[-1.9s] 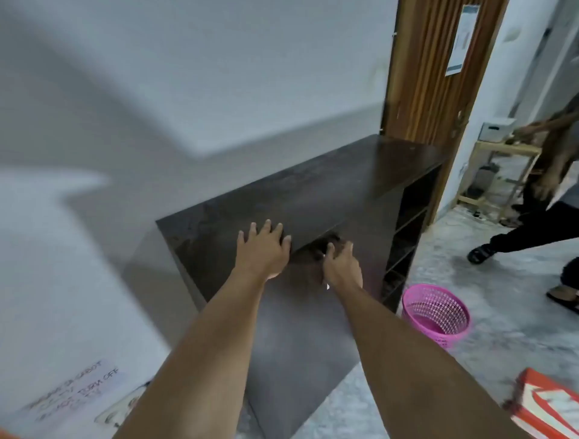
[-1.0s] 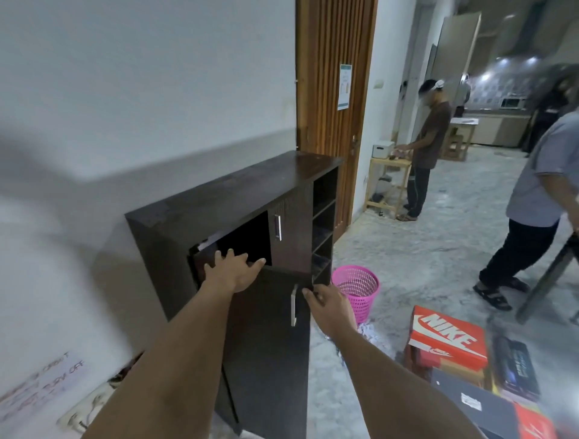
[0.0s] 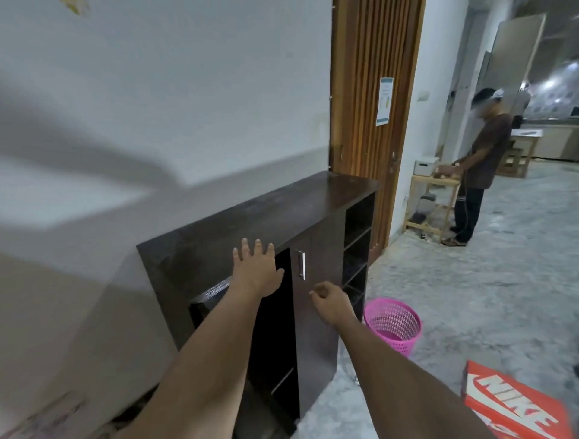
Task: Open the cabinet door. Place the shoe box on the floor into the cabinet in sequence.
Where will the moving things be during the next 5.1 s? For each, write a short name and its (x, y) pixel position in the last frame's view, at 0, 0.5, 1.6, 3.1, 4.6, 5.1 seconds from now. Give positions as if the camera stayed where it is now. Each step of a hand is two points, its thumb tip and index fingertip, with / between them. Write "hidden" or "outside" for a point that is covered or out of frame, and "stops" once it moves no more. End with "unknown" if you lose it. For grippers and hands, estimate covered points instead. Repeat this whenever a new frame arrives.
dark cabinet door hinged on the right: (317, 321) (325, 267) (382, 285) (373, 331) stops
dark grey Onitsuka Tiger shoe box: hidden hidden hidden outside outside (277, 416)
left hand: (282, 267)/(268, 241) (289, 239)/(282, 227) (317, 247)/(304, 225) (545, 432)/(519, 422) outside outside
right hand: (310, 293)/(311, 292) (302, 252)/(305, 260) (415, 260)/(427, 251) outside outside (301, 408)/(303, 395)

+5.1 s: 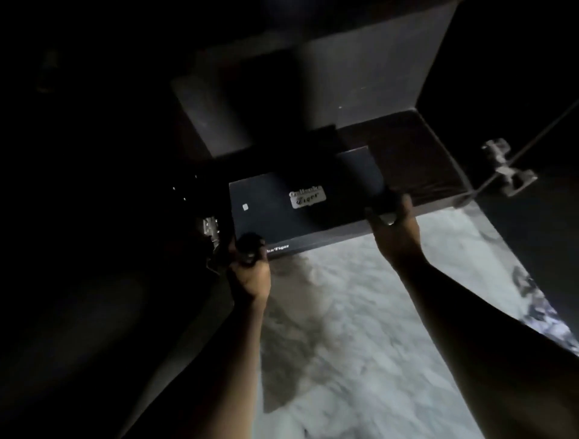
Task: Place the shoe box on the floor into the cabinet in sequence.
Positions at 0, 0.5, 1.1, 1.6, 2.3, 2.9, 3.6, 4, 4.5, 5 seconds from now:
dark grey Onitsuka Tiger shoe box: (308, 199) (270, 168) (300, 189) stops
tan shoe box with a diamond logo: outside outside outside outside outside (482, 315) (266, 177) (260, 238) stops
left hand: (265, 242)/(255, 248) (237, 190)/(243, 199) (559, 371)/(527, 377) outside outside (365, 274)/(349, 272) (217, 163)/(196, 174) unknown
right hand: (367, 212)/(385, 193) (322, 158)/(347, 139) outside unknown

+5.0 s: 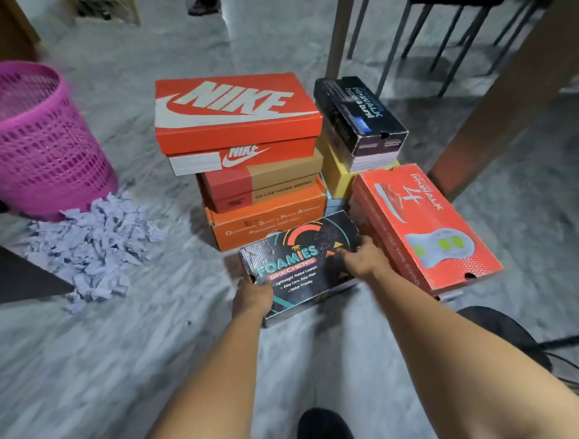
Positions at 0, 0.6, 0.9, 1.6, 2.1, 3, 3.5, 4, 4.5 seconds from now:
black Skechers Foamies shoe box: (303, 264) (258, 283) (125, 348) hidden hidden hidden hidden hidden hidden
red GoWalk 4 shoe box: (423, 226) (423, 226) (423, 226) (423, 226) (423, 226) (423, 226) (410, 227) (367, 237) (114, 352)
left hand: (268, 275)/(259, 286) (205, 298)/(203, 311) (57, 393)/(60, 411) unknown
right hand: (335, 249)/(358, 244) (289, 277)/(325, 276) (209, 330)/(219, 314) outside unknown

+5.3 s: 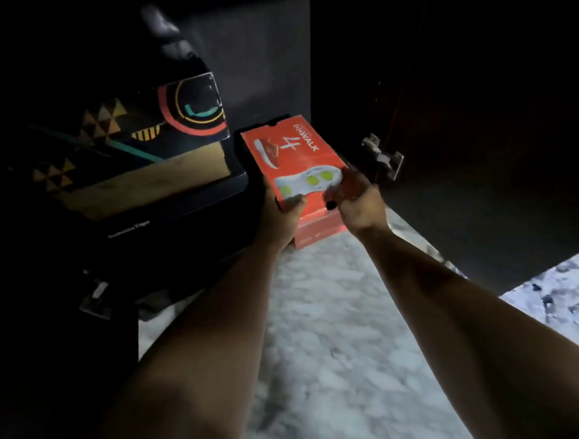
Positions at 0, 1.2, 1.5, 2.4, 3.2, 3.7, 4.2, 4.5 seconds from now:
red GoWalk 4 shoe box: (299, 167) (326, 201) stops
white Skechers Arch Fit shoe box: hidden hidden hidden hidden hidden (318, 112) (301, 108) (321, 110)
left hand: (308, 198)/(282, 176) (414, 316)/(395, 338) outside unknown
right hand: (327, 191)/(337, 177) (454, 333)/(448, 339) outside unknown

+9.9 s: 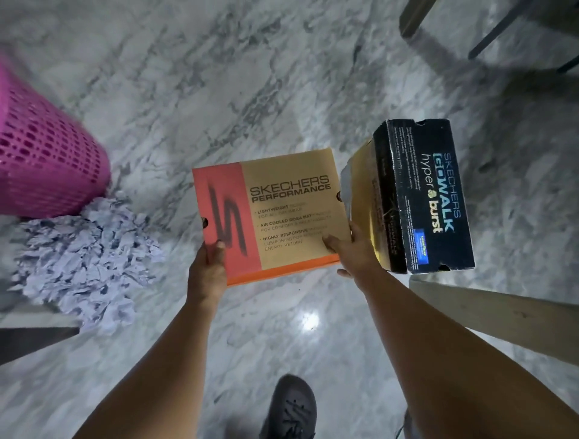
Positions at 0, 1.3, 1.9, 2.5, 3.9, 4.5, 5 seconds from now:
orange Dr. Osha shoe box: (285, 269) (285, 269) (285, 269) (285, 269) (252, 261) hidden hidden

